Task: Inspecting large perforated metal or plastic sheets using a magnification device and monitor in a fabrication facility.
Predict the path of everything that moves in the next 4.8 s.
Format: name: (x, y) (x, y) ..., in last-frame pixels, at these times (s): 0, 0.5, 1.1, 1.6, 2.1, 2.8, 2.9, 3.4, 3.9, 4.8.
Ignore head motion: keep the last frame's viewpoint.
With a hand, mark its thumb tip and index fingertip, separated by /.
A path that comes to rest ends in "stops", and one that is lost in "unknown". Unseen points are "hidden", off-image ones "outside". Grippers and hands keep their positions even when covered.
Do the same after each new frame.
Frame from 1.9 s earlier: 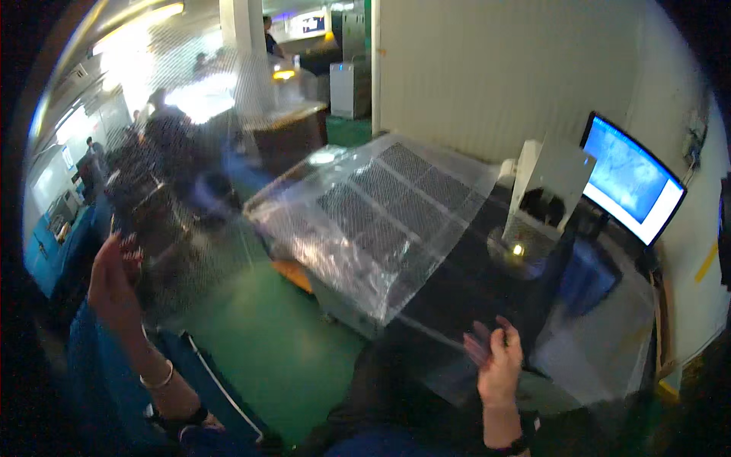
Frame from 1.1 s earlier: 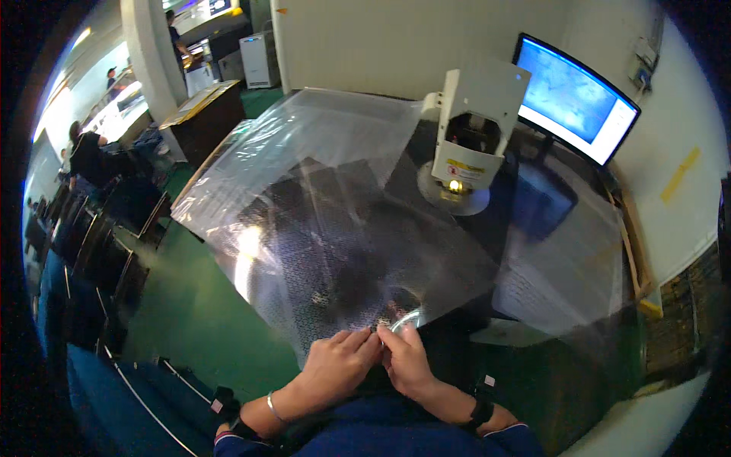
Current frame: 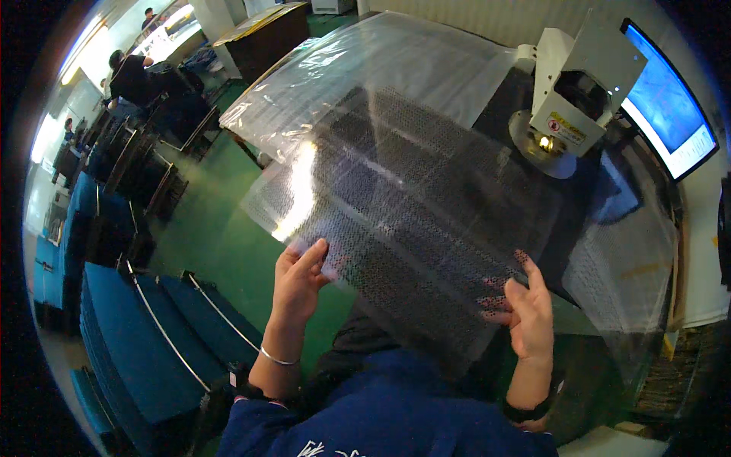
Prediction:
translucent sheets with black perforated pattern: (405, 217) (451, 200) (466, 173) (464, 156) (459, 155) (472, 110) (468, 116) (437, 173) (438, 175) (437, 220)
left hand: (321, 244)/(326, 238) (305, 268)/(299, 244) (302, 274)/(294, 250) (296, 268)/(289, 245) (292, 270)/(291, 254) (272, 211)/(289, 209) (266, 201)/(285, 189) (277, 245)/(298, 240) (280, 241)/(296, 237) (284, 253)/(279, 241)
right hand: (513, 280)/(518, 255) (530, 308)/(546, 276) (540, 314)/(564, 286) (536, 318)/(559, 292) (530, 311)/(549, 287) (587, 270)/(586, 263) (610, 254)/(608, 242) (598, 243)/(595, 226) (593, 242)/(592, 229) (503, 341)/(494, 342)

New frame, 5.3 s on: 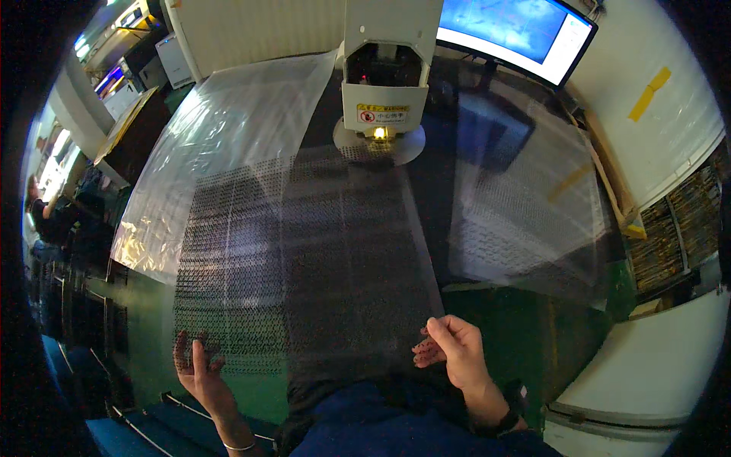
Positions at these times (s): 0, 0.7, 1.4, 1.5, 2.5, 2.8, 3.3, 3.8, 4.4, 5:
translucent sheets with black perforated pattern: (303, 257) (304, 253) (303, 251) (303, 250) (288, 251) (305, 265) (303, 263) (307, 247) (306, 245) (307, 241)
left hand: (194, 345)/(182, 333) (197, 338)/(189, 328) (199, 336)/(190, 325) (200, 336)/(190, 325) (208, 345)/(193, 328) (194, 348)/(187, 337) (194, 345)/(180, 331) (194, 327)/(179, 313) (195, 322)/(180, 310) (199, 320)/(185, 307)
right hand: (434, 322)/(427, 333) (437, 309)/(427, 322) (440, 305)/(431, 317) (440, 304)/(431, 317) (422, 307)/(422, 309) (435, 354)/(422, 320) (439, 326)/(432, 317) (441, 310)/(436, 300) (441, 306)/(437, 295) (441, 302)/(436, 291)

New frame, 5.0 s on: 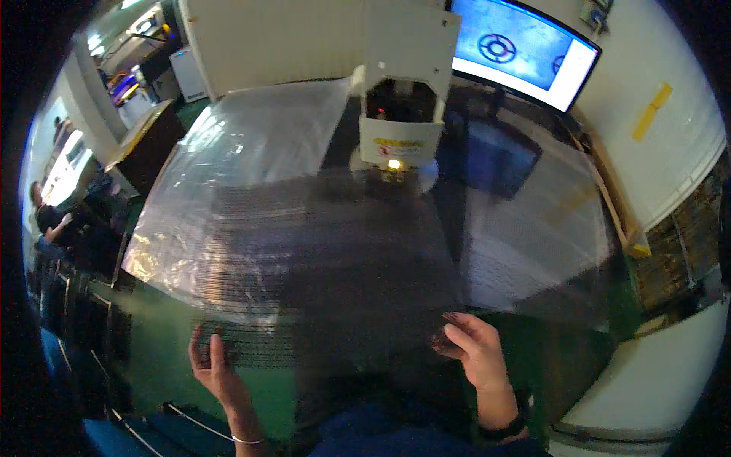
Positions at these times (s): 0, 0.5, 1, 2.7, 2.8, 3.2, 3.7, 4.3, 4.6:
translucent sheets with black perforated pattern: (326, 268) (299, 279) (342, 284) (464, 275) (464, 275) (464, 274) (464, 273) (478, 295) (478, 286)
left hand: (214, 338)/(201, 325) (226, 339)/(221, 328) (241, 385)/(242, 373) (331, 335)/(330, 342) (331, 335)/(330, 341) (330, 333)/(331, 340) (321, 335)/(333, 341) (360, 359)/(355, 363) (361, 348)/(357, 351)
right hand: (451, 329)/(446, 318) (456, 325)/(448, 317) (488, 353)/(493, 324) (569, 333)/(569, 313) (569, 333)/(569, 313) (569, 331)/(572, 310) (570, 329)/(572, 310) (574, 356)/(585, 327) (574, 352)/(583, 324)

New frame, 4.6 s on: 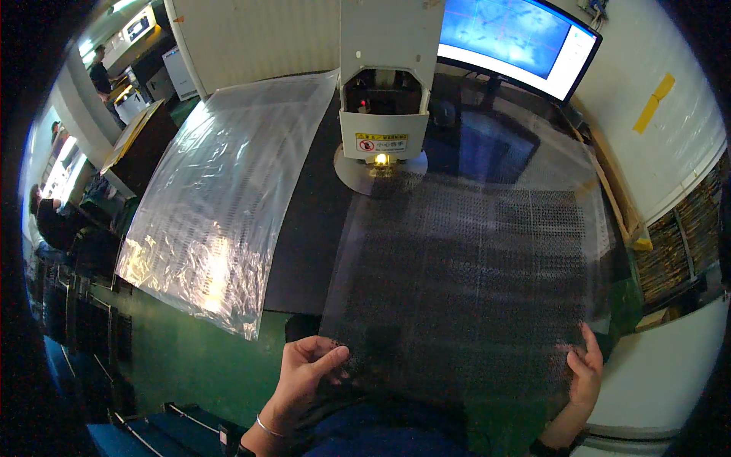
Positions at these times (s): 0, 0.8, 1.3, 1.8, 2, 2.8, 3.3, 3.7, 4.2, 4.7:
translucent sheets with black perforated pattern: (468, 286) (466, 282) (468, 282) (482, 287) (455, 263) (250, 216) (261, 297) (279, 297) (303, 285) (309, 273)
left hand: (346, 351)/(342, 354) (343, 342)/(341, 341) (322, 335)/(326, 331) (294, 350)/(293, 341) (277, 323)/(251, 290) (143, 299)/(152, 296) (220, 363)/(217, 353) (208, 374)/(212, 363) (204, 361)/(198, 349) (209, 347)/(203, 336)
right hand: (572, 354)/(583, 324) (571, 347)/(580, 316) (573, 347)/(581, 316) (584, 347)/(590, 320) (585, 332)/(591, 305) (579, 288)/(598, 232) (362, 409)/(359, 371) (383, 383)/(382, 373) (420, 358)/(416, 359) (428, 343)/(424, 344)

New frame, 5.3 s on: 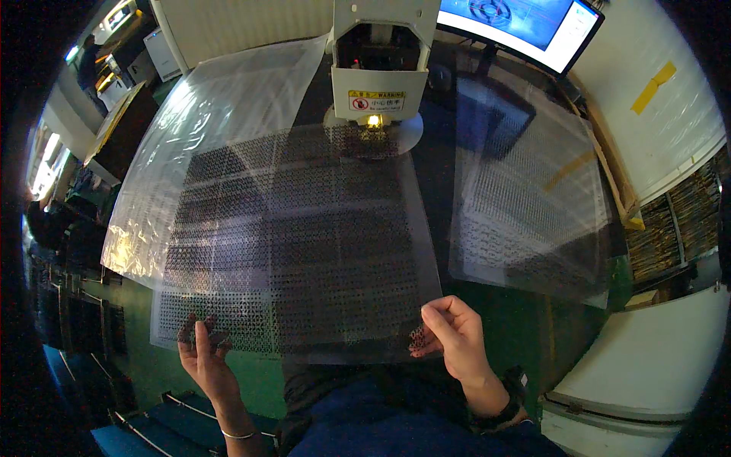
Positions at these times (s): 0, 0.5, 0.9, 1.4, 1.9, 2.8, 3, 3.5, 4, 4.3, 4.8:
translucent sheets with black perforated pattern: (297, 240) (297, 240) (296, 239) (292, 264) (296, 264) (300, 254) (300, 252) (300, 248) (301, 246) (300, 245) (290, 258)
left hand: (196, 328)/(191, 316) (195, 326)/(191, 315) (197, 326)/(192, 316) (194, 348)/(188, 337) (201, 350)/(181, 333) (201, 340)/(179, 322) (201, 339)/(179, 321) (201, 334)/(179, 317) (201, 331)/(179, 314) (201, 331)/(180, 314) (199, 339)/(180, 323)
right hand: (429, 310)/(424, 311) (430, 309)/(424, 311) (432, 298)/(424, 312) (427, 357)/(413, 331) (423, 344)/(419, 322) (425, 329)/(422, 305) (427, 326)/(423, 302) (427, 322)/(424, 297) (428, 319)/(424, 295) (428, 320)/(424, 294) (425, 309)/(409, 296)

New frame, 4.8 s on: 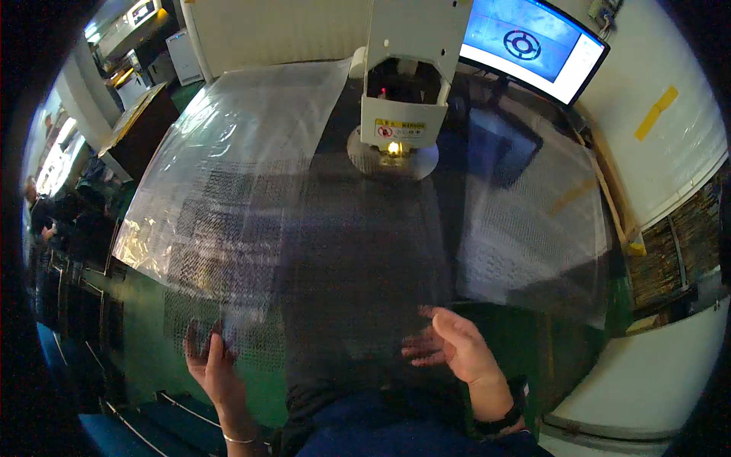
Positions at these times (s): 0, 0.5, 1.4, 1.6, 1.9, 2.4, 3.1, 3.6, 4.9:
translucent sheets with black perforated pattern: (311, 268) (271, 252) (441, 291) (440, 290) (450, 279) (448, 270) (447, 265) (446, 264) (466, 283)
left hand: (212, 339)/(193, 322) (186, 364)/(167, 351) (305, 367)/(305, 370) (311, 362)/(304, 376) (316, 347)/(312, 360) (317, 320)/(315, 333) (317, 315)/(314, 327) (315, 314)/(315, 323) (353, 342)/(348, 339)
right hand: (433, 322)/(418, 311) (390, 355)/(389, 326) (548, 348)/(553, 344) (552, 348)/(557, 337) (559, 343)/(566, 323) (560, 326)/(564, 310) (560, 319)/(562, 301) (560, 318)/(562, 300) (573, 349)/(580, 316)

